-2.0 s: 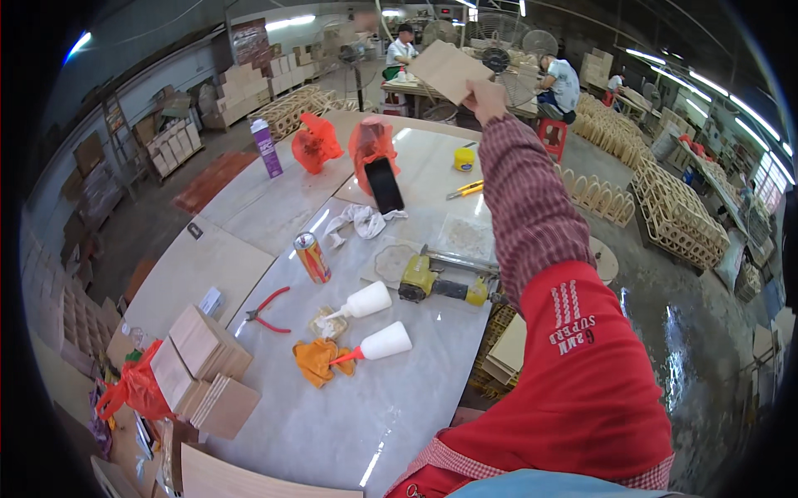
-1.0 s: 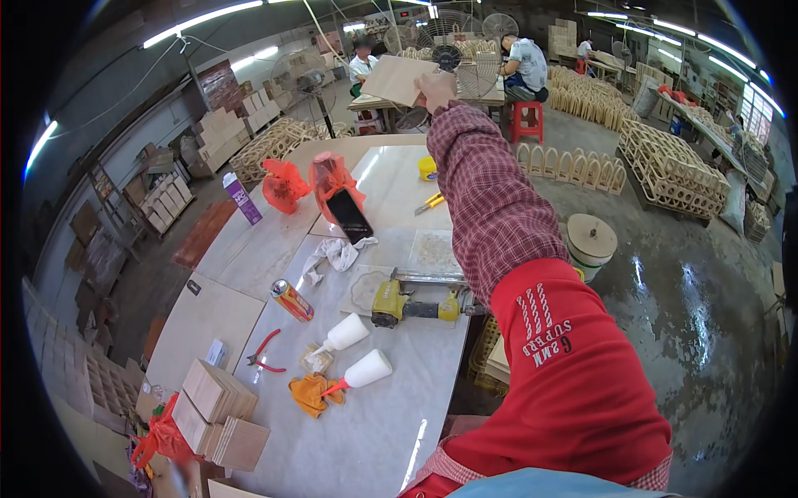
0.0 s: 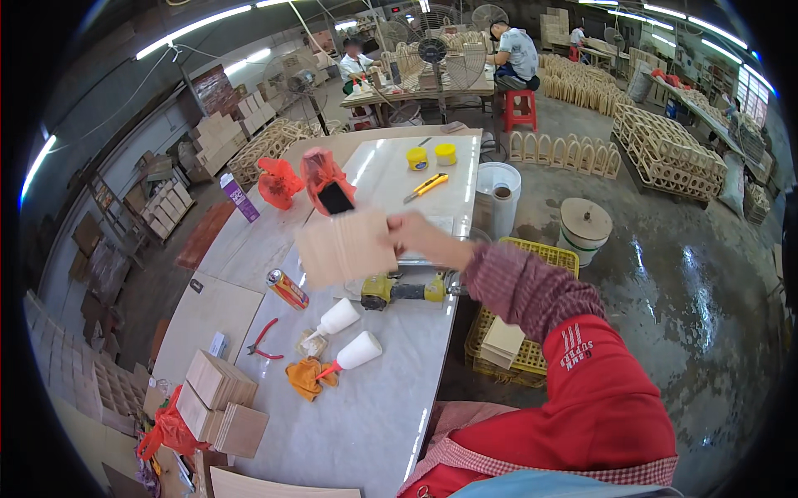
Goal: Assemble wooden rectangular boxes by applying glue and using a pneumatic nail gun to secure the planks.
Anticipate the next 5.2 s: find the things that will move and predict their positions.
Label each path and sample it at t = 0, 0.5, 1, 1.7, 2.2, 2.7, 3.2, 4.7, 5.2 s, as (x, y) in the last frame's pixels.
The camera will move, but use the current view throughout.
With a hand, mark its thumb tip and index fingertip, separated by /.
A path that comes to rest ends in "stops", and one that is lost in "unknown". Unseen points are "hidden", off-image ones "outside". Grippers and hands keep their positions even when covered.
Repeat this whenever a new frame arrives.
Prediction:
small wooden end panel: (347, 247) (389, 408) (411, 437) (363, 483) outside outside outside outside outside
long wooden plank with attached end piece: (282, 488) (282, 488) outside (282, 497) outside outside stops
left hand: (238, 480)/(239, 479) (226, 476)/(226, 467) outside outside outside outside outside outside outside
right hand: (382, 243)/(375, 240) (417, 389)/(420, 385) (429, 415)/(430, 410) (374, 456)/(366, 454) (366, 475)/(355, 474) (362, 482)/(353, 481) (358, 482)/(346, 482) (342, 485)/(333, 484) (343, 485)/(335, 486)

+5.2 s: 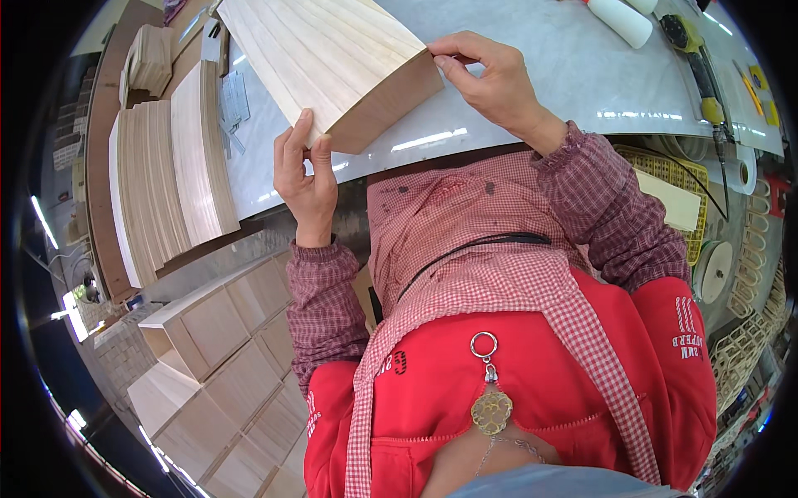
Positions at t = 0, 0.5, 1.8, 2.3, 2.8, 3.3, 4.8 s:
yellow pneumatic nail gun: (696, 65) (696, 65) (696, 65) (696, 65) (696, 65) (688, 47) (508, 55)
left hand: (327, 135)/(311, 114) (325, 138)/(310, 117) (326, 138)/(307, 119) (327, 138)/(310, 119) (328, 138)/(311, 120) (335, 136)/(315, 117) (352, 127)/(331, 109)
right hand: (442, 61)/(432, 51) (432, 56)/(411, 46) (437, 66)/(427, 52) (441, 67)/(428, 55) (655, 47)/(665, 26) (689, 60)/(695, 46) (511, 71)/(541, 74)

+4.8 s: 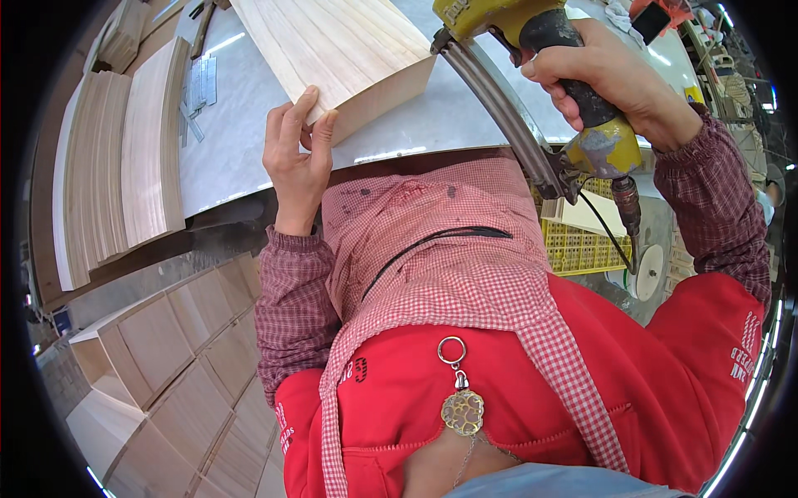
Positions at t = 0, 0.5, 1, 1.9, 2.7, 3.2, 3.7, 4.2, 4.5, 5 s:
small wooden end panel: (378, 102) (368, 107) (365, 110) (357, 120) (378, 105) (376, 107) (376, 106) (360, 113) (361, 109) (395, 91)
long wooden plank with attached end piece: (330, 35) (322, 46) (317, 53) (311, 66) (337, 63) (333, 64) (328, 63) (313, 61) (310, 57) (351, 32)
yellow pneumatic nail gun: (542, 52) (428, 94) (415, 98) (293, 186) (375, 117) (396, 112) (425, 98) (397, 101) (405, 84) (640, 57)
left hand: (336, 115)/(320, 93) (336, 117)/(322, 95) (337, 117)/(323, 94) (323, 124)/(325, 96) (312, 135)/(326, 96) (311, 132)/(325, 95) (312, 132)/(328, 94) (317, 126)/(331, 87) (319, 122)/(332, 83) (304, 121)/(322, 89)
right hand: (522, 69)/(535, 78) (483, 93)/(505, 98) (473, 105)/(490, 102) (415, 141)/(423, 118) (451, 113)/(458, 104) (452, 116)/(462, 107) (458, 122)/(464, 106) (434, 131)/(427, 105) (437, 121)/(438, 102) (630, 77)/(633, 80)

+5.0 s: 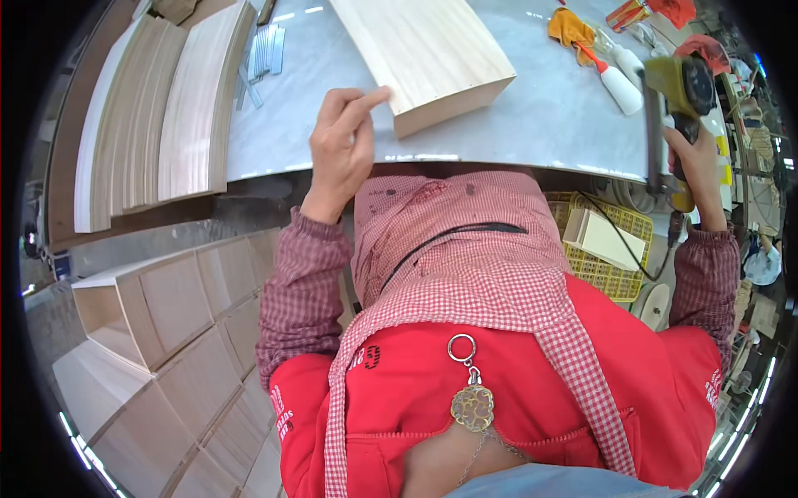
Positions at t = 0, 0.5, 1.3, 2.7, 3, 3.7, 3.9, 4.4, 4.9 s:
small wooden end panel: (453, 107) (444, 118) (422, 150) (423, 165) (422, 165) (421, 166) (419, 167) (415, 161) (414, 121)
long wooden plank with attached end piece: (421, 44) (394, 27) (359, 50) (364, 55) stops
yellow pneumatic nail gun: (677, 115) (666, 141) stops
white glue bottle with red nozzle: (617, 86) (617, 86) (624, 91) outside outside outside outside outside (455, 18)
left hand: (362, 118)/(386, 92) (461, 14)/(438, 7) (308, 84)/(309, 84) (363, 115)/(351, 88) unknown
right hand: (665, 131)/(667, 133) (659, 158)/(671, 150) (608, 105)/(619, 94) outside outside outside outside outside (516, 3)/(507, 5)

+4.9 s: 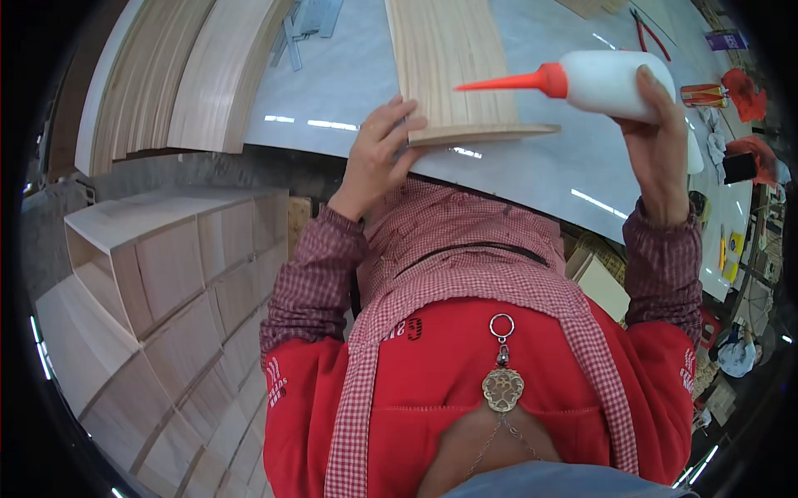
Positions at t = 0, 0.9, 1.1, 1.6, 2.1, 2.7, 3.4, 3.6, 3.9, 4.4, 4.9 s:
long wooden plank with attached end piece: (446, 44) (450, 56) (453, 56) (452, 48) (462, 31) (452, 24) (452, 24) (452, 24) (452, 24) (452, 24) hidden
white glue bottle with red nozzle: (603, 83) (585, 111) (619, 124) (668, 156) (683, 173) (675, 166) stops
long pale wooden plank: (218, 65) (218, 65) (218, 65) (218, 65) (218, 65) (218, 65) (235, 29) (217, 7) (182, 8) outside outside
left hand: (422, 149)/(425, 121) (427, 147)/(427, 124) (423, 146)/(426, 124) (413, 148)/(420, 122) (409, 150)/(419, 123) (337, 121)/(321, 85) (233, 107)/(208, 107) (184, 107)/(182, 110) (140, 108)/(139, 101) (328, 71)/(323, 41) (446, 133)/(411, 56)
right hand: (642, 73)/(620, 58) (618, 98)/(617, 66) (645, 115)/(643, 85) (686, 151)/(683, 129) (696, 184)/(683, 169) (681, 186)/(682, 185) (694, 166)/(698, 155) (682, 162)/(686, 150) (657, 116)/(659, 99) (498, 21)/(485, 0) (540, 51)/(528, 24)

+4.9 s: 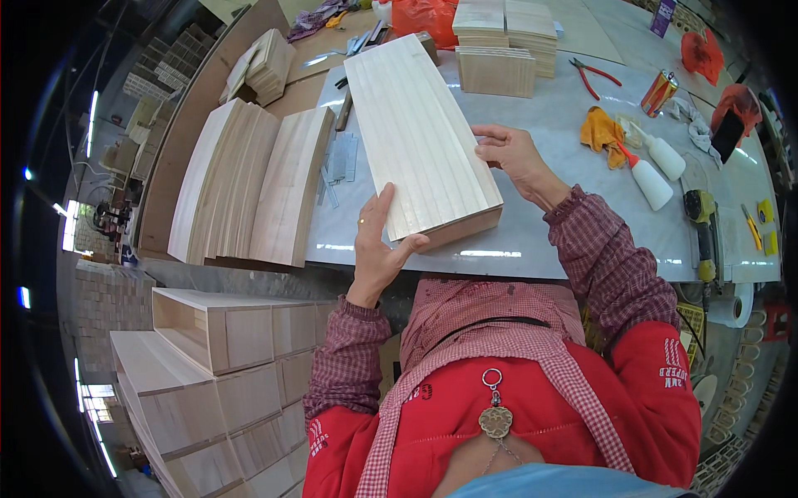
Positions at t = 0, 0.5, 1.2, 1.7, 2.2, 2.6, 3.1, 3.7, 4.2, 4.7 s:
long pale wooden plank: (418, 134) (421, 136) (418, 138) (425, 162) (425, 144) (421, 136) (421, 140) (422, 153) (419, 159) (420, 160)
left hand: (429, 236)/(393, 189) (430, 237)/(399, 192) (419, 241)/(401, 207) (420, 239)/(403, 209) (419, 237)/(408, 205) (425, 237)/(410, 206) (416, 241)/(405, 212) (404, 235)/(397, 207) (404, 234)/(395, 206) (412, 235)/(403, 207)
right hand: (480, 152)/(471, 133) (479, 158)/(469, 140) (507, 187)/(503, 174) (510, 211)/(506, 205) (515, 208)/(510, 203) (519, 209)/(516, 203) (509, 212)/(507, 207) (505, 210)/(501, 200) (498, 209)/(486, 196) (499, 208)/(486, 198)

